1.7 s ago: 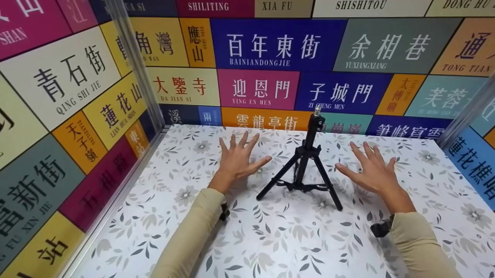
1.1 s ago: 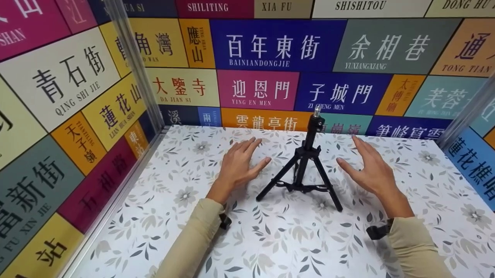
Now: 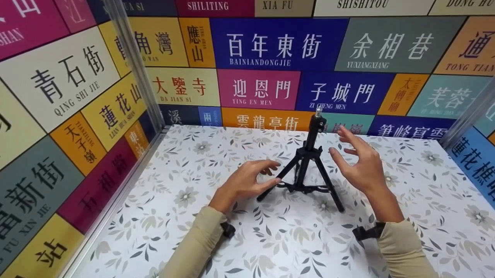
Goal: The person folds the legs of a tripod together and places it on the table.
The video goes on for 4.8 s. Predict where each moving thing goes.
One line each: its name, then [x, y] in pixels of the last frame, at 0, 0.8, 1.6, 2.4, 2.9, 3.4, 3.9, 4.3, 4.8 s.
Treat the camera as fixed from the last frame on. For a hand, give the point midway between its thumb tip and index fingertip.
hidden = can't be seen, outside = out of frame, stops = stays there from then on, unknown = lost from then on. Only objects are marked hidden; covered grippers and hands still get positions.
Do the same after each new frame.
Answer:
left hand: [285, 170] [284, 179] [284, 181] [285, 179] [286, 178] [287, 177] [288, 177] stops
right hand: [340, 135] [331, 129] [325, 124] stops

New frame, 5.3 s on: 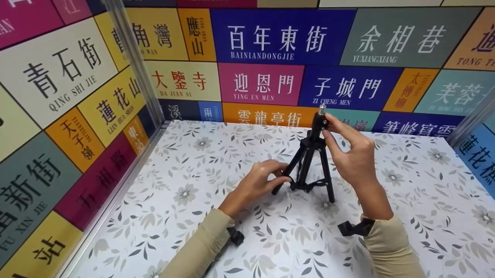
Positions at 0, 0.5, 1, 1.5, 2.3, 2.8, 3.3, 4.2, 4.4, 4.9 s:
left hand: [295, 171] [297, 169] [299, 168] [300, 167] [302, 167] [303, 166] [305, 165] stops

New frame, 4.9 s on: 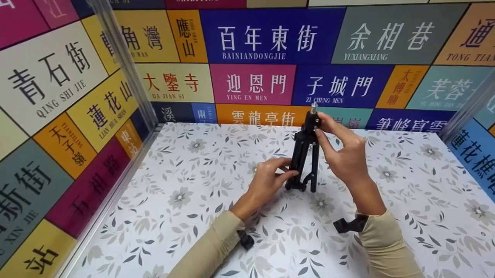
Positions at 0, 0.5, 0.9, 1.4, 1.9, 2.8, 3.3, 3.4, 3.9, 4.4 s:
left hand: [302, 164] [301, 164] [301, 164] [301, 163] [301, 163] [301, 163] [298, 160] [297, 160] [297, 159] [294, 156]
right hand: [322, 120] [325, 143] [318, 166] [316, 166] [314, 165] [312, 165] [309, 172] [308, 173] [306, 173] [322, 161]

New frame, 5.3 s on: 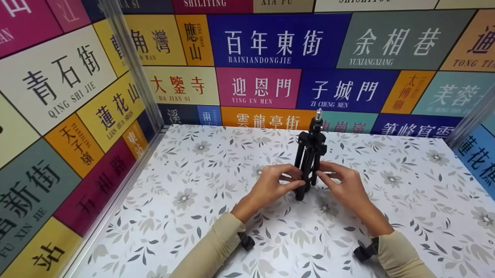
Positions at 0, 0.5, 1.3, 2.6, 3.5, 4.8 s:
left hand: [307, 176] [307, 176] [307, 176] [305, 168] [311, 136] [299, 124]
right hand: [320, 164] [319, 166] [317, 166] [313, 176] [312, 182] [318, 179]

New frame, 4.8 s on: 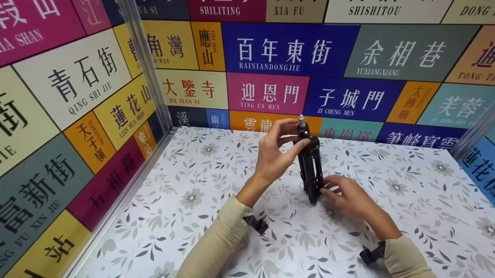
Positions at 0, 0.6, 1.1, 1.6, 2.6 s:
black mini tripod: [309, 162] [301, 164] [297, 170] [295, 179] [295, 187]
left hand: [308, 128] [284, 134] [271, 149] [262, 167] [259, 178]
right hand: [324, 183] [332, 181] [336, 179] [336, 180] [334, 183]

